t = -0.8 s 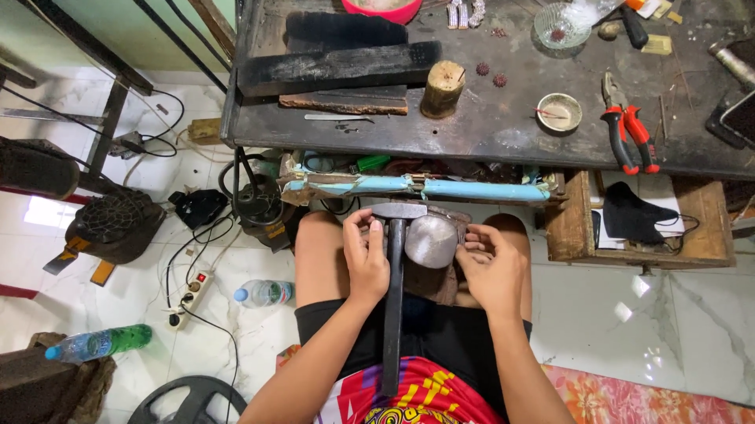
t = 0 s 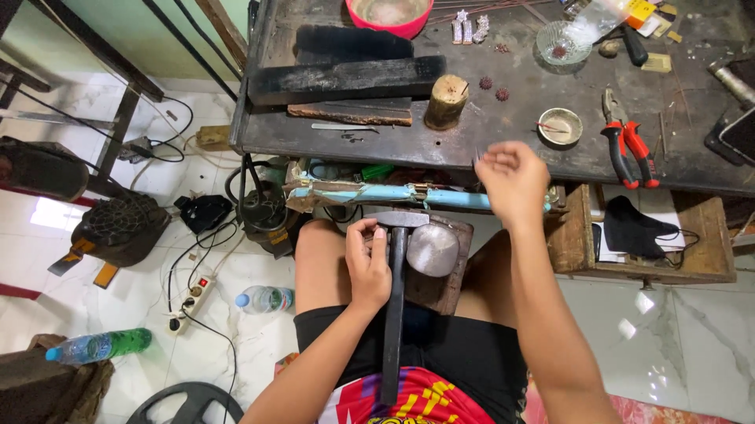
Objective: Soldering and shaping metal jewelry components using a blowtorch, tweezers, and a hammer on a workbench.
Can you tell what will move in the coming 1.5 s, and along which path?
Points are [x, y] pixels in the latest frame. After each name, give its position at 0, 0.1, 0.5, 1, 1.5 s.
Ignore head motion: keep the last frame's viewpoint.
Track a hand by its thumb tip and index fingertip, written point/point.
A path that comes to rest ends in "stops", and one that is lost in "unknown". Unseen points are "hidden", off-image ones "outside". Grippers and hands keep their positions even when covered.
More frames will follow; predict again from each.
black-handled hammer: [395, 299] [395, 302] [393, 299] [395, 298] [366, 296]
thin metal wire piece: hidden hidden [482, 153] [470, 273] [435, 282]
left hand: [376, 232]/[374, 224] [375, 233]/[374, 225] [373, 234]/[371, 227] [390, 328]/[410, 332] [377, 345]/[380, 327]
right hand: [479, 171]/[488, 156] [479, 154]/[488, 138] [484, 136]/[503, 128] [486, 268]/[488, 276] [440, 293]/[441, 294]

